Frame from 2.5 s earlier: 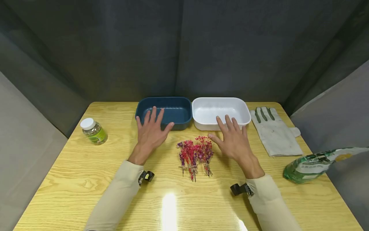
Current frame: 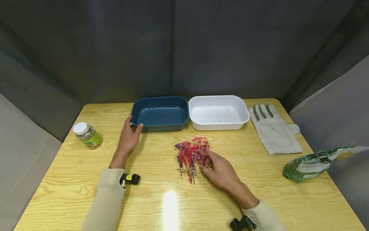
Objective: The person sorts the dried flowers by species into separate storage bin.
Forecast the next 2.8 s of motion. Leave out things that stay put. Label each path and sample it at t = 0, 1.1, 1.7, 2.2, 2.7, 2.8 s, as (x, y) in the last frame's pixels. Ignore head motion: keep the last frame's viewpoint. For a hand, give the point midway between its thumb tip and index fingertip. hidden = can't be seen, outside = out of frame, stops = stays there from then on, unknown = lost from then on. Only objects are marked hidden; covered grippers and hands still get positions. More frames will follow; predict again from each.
magenta dried flower sprig: (201, 145) (203, 140) (201, 131) (195, 120) (184, 112) (182, 111)
right hand: (206, 160) (208, 156) (206, 146) (200, 136) (191, 127) (189, 125)

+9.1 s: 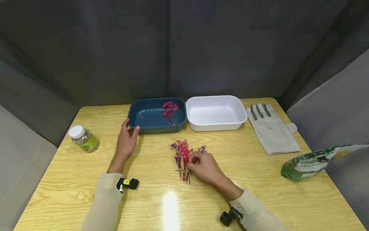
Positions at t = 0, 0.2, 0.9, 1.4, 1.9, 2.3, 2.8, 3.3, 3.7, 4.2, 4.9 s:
small red dried flower sprig: (184, 148) (184, 147) (187, 147) (186, 148) (188, 146) (189, 146) (189, 146) (188, 146) (192, 148) (192, 146) (197, 146)
right hand: (194, 163) (194, 163) (192, 167) (192, 164) (192, 162) (193, 164) (194, 163) (194, 162) (196, 167) (200, 161) (203, 155)

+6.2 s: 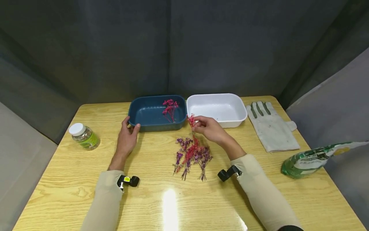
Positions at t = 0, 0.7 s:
small red dried flower sprig: (192, 122) (178, 108)
right hand: (197, 123) (186, 111)

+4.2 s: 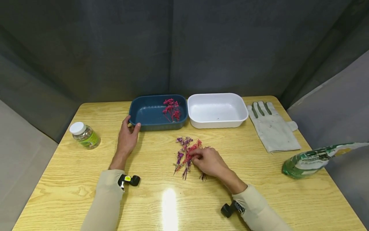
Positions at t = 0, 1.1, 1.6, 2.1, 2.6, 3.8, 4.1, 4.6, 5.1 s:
coral-red dried flower bunch: (191, 151) (195, 146) (193, 148) (193, 146) (190, 143) (193, 137) (193, 134) (195, 132) (196, 139)
purple dried flower bunch: (187, 162) (187, 148) (187, 147) (187, 148) (191, 154) (191, 150) (194, 147) stops
right hand: (197, 156) (199, 155) (196, 155) (198, 153) (204, 147) (204, 146) (205, 143) (205, 145) (205, 150)

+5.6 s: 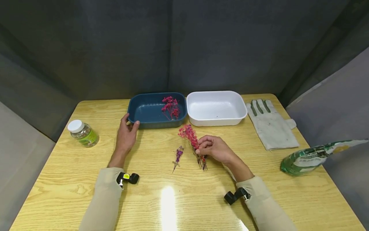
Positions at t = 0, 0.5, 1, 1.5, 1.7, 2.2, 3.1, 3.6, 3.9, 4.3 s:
coral-red dried flower bunch: (191, 137) (191, 138) (191, 140) (191, 142) (192, 140) (197, 140) (191, 143) (195, 139) (196, 137) (200, 135)
purple dried flower bunch: (193, 139) (195, 138) (202, 135) (196, 132) (200, 130) (194, 148) (191, 155) (191, 155) (187, 150) (188, 145)
right hand: (202, 147) (202, 152) (201, 152) (201, 148) (201, 147) (207, 154) (204, 150) (205, 146) stops

